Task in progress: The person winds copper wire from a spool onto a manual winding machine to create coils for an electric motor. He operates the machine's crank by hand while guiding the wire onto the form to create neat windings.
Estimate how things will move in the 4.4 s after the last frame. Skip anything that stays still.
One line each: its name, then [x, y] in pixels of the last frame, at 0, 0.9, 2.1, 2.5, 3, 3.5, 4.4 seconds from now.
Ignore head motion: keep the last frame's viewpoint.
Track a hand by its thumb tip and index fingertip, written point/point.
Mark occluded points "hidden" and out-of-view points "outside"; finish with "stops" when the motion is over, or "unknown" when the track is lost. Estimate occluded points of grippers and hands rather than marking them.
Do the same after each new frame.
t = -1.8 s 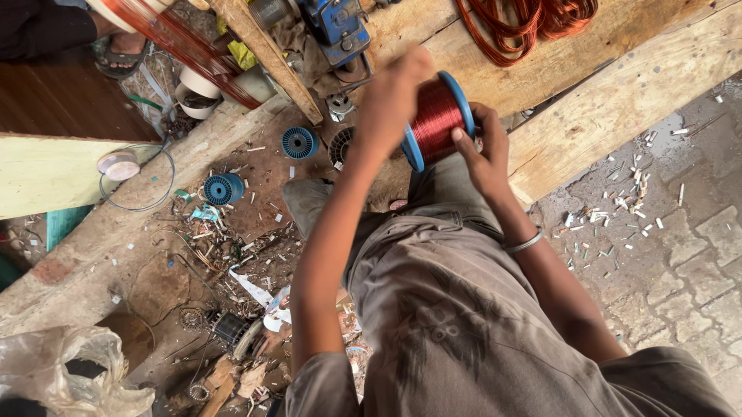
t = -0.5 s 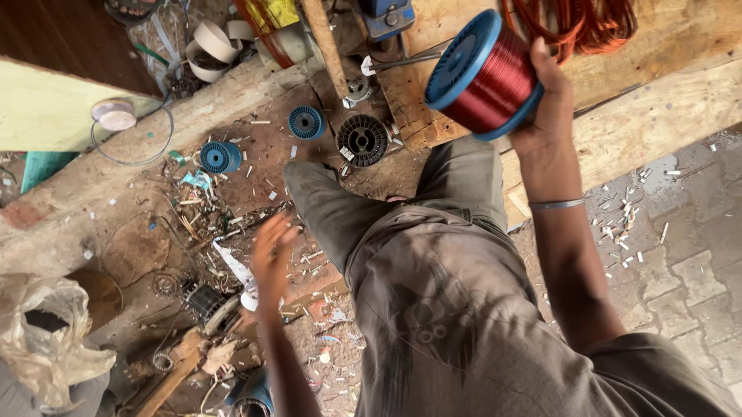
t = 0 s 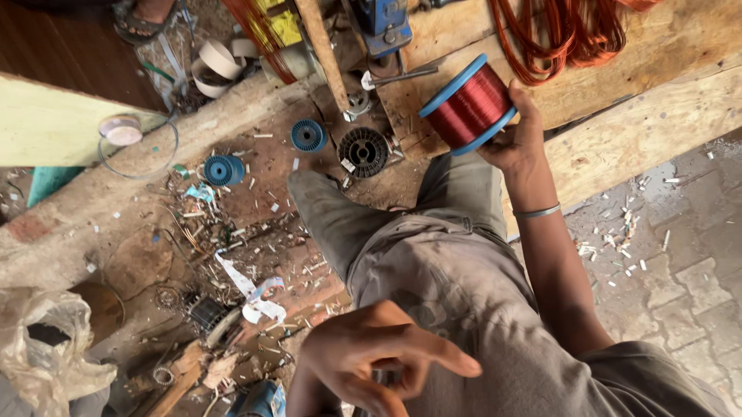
blue spool of copper wire: [468, 105] [471, 104] [489, 105] [484, 105] [485, 106] [485, 112] [478, 126]
thin copper wire strand: hidden hidden hidden [475, 108] [485, 106] [521, 105] [590, 101]
left hand: outside/[474, 376] [292, 272]/[288, 270] [467, 114]/[462, 114] [460, 115]/[460, 114] [468, 111]/[465, 107] [488, 116]/[480, 84] [473, 146]/[448, 89]
right hand: [520, 88]/[490, 106] [496, 125]/[522, 103] [504, 111]/[543, 94] [482, 99]/[486, 99] [505, 101]/[503, 97] [529, 92]/[532, 95] [635, 104]/[625, 102]

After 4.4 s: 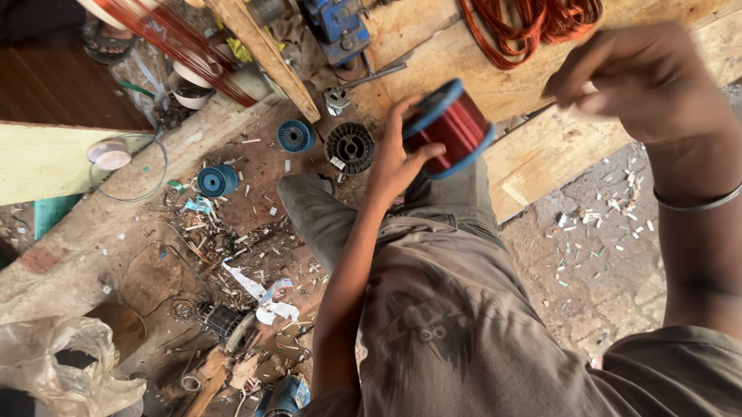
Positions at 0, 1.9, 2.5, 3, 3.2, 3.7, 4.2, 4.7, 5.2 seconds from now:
blue spool of copper wire: [449, 130] [475, 131] [434, 166] [366, 187] [346, 172] [357, 169] [372, 227] [344, 212] [289, 215]
thin copper wire strand: [545, 102] hidden hidden [447, 239] [461, 246] hidden hidden hidden hidden
left hand: [447, 151]/[415, 96] [475, 162]/[447, 99] [376, 156]/[396, 138] [328, 184]/[353, 152] [294, 189]/[334, 150] [308, 174]/[349, 141] [368, 202]/[351, 158] [386, 185]/[335, 164] [355, 223]/[407, 195]
right hand: [589, 100]/[579, 100] [735, 200]/outside [512, 172]/[509, 152] [471, 263]/[448, 239] [469, 259]/[457, 260] [511, 238]/[516, 202] [414, 240]/[412, 209] [410, 220]/[394, 191] [389, 184]/[413, 145]

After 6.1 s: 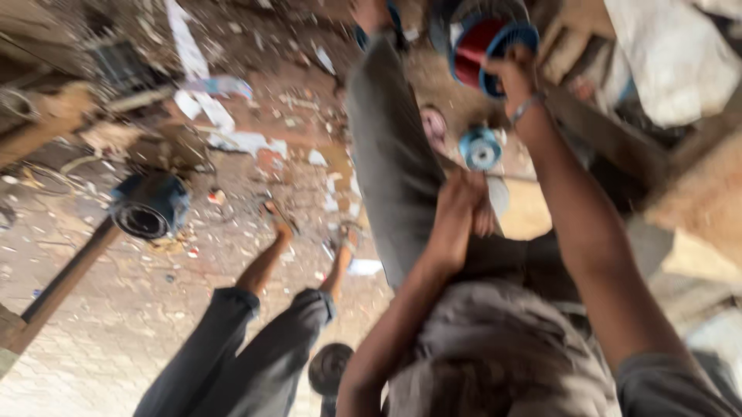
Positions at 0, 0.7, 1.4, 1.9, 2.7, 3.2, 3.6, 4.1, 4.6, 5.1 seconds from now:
blue spool of copper wire: [489, 56] [486, 62] [372, 167] stops
thin copper wire strand: hidden hidden hidden hidden [355, 189] [422, 145] [382, 173] [392, 186] [407, 180] [415, 193]
left hand: [477, 180]/[480, 190] [466, 214]/[477, 230] [387, 173]/[402, 181] [316, 182]/[325, 188] [348, 183]/[357, 196] [407, 144]/[414, 130] [355, 193]/[359, 183] [378, 196]/[375, 182] [405, 194]/[393, 179] [408, 187]/[404, 186]
right hand: [485, 57]/[503, 56] [481, 66]/[492, 63] [673, 220]/[665, 238] outside/[728, 195] outside/[728, 119] [445, 140]/[443, 144] [400, 149]/[403, 147] [398, 190]/[403, 185] [422, 185]/[420, 182] [424, 206]/[431, 206]

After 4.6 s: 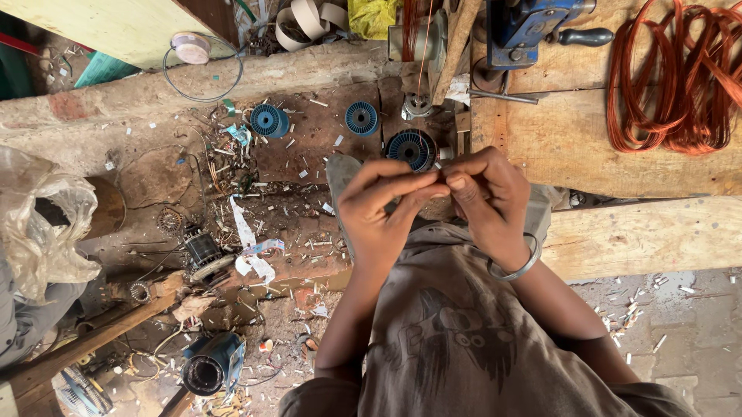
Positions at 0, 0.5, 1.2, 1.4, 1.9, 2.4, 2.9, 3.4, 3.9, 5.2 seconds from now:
thin copper wire strand: [441, 173] [448, 185] [455, 178] [455, 178] [457, 176] [465, 176] [485, 170] [470, 161] [469, 152] [466, 163]
left hand: [436, 187]/[427, 170] [442, 179]/[438, 177] [437, 179]/[437, 164] [439, 179]/[440, 164] [442, 172]/[443, 161] [457, 179]/[454, 170] [460, 185]/[464, 171] [446, 165]/[448, 154] [439, 168]/[451, 151] [436, 172]/[452, 153]
right hand: [456, 178]/[453, 176] [456, 198]/[461, 200] [462, 192]/[468, 183] [462, 193]/[470, 184] [456, 184]/[464, 178] [464, 183]/[468, 177] [500, 175]/[509, 163] [481, 158]/[479, 159] [489, 148]/[488, 148] [478, 187]/[476, 182]

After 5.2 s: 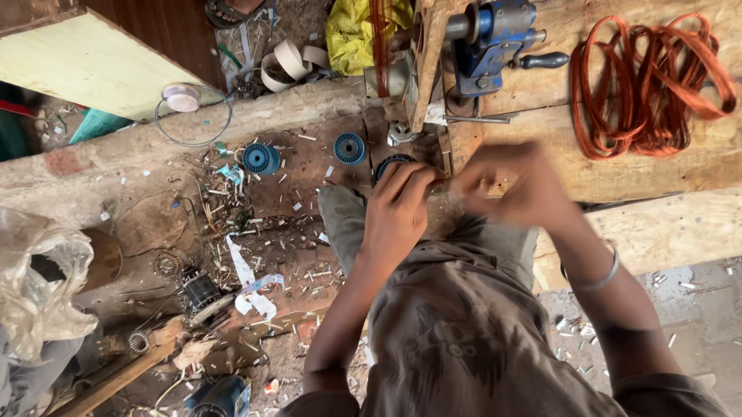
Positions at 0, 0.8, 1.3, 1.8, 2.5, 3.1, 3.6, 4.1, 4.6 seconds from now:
blue crank with black handle: [544, 60] [544, 60] [544, 60] [544, 60] [544, 60] [549, 86] [574, 91] [614, 6] outside
wooden winding form with copper coil: [408, 56] [408, 56] [408, 56] [408, 56] [408, 56] [410, 65] [429, 53] [414, 32] [424, 45]
thin copper wire strand: [446, 180] [467, 196] [477, 197] [457, 212] [414, 176] [401, 187] [413, 185] stops
left hand: [420, 190]/[432, 171] [422, 196]/[439, 179] [438, 198]/[449, 187] [433, 200]/[446, 187] [404, 177]/[410, 171] [395, 187]/[408, 193] [408, 183]/[421, 197] [408, 187]/[411, 212] [409, 185]/[409, 212]
right hand: [460, 201]/[458, 196] [492, 208]/[483, 204] [502, 203]/[499, 193] [470, 231]/[468, 232] [556, 146]/[563, 147] [517, 56]/[510, 83] [525, 50]/[526, 98] outside/[591, 26] outside

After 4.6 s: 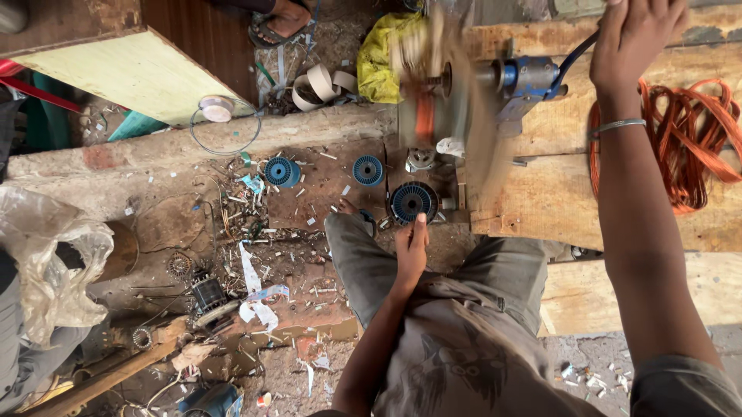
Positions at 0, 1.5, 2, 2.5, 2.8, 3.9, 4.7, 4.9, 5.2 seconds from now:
blue crank with black handle: [626, 14] [595, 154] [653, 67] [601, 10] [576, 77] [650, 58] [564, 110] [566, 147] [605, 143]
wooden winding form with copper coil: [446, 93] [440, 97] [441, 90] [438, 75] [439, 93] [443, 85] [436, 85] [434, 90] [447, 87]
right hand: outside [571, 145]/[578, 148] [651, 56]/[630, 52] [591, 17]/[586, 11] [557, 77]/[567, 73] [647, 57]/[627, 46] [547, 103]/[546, 101] [555, 142]/[550, 146] [591, 132]/[587, 134]

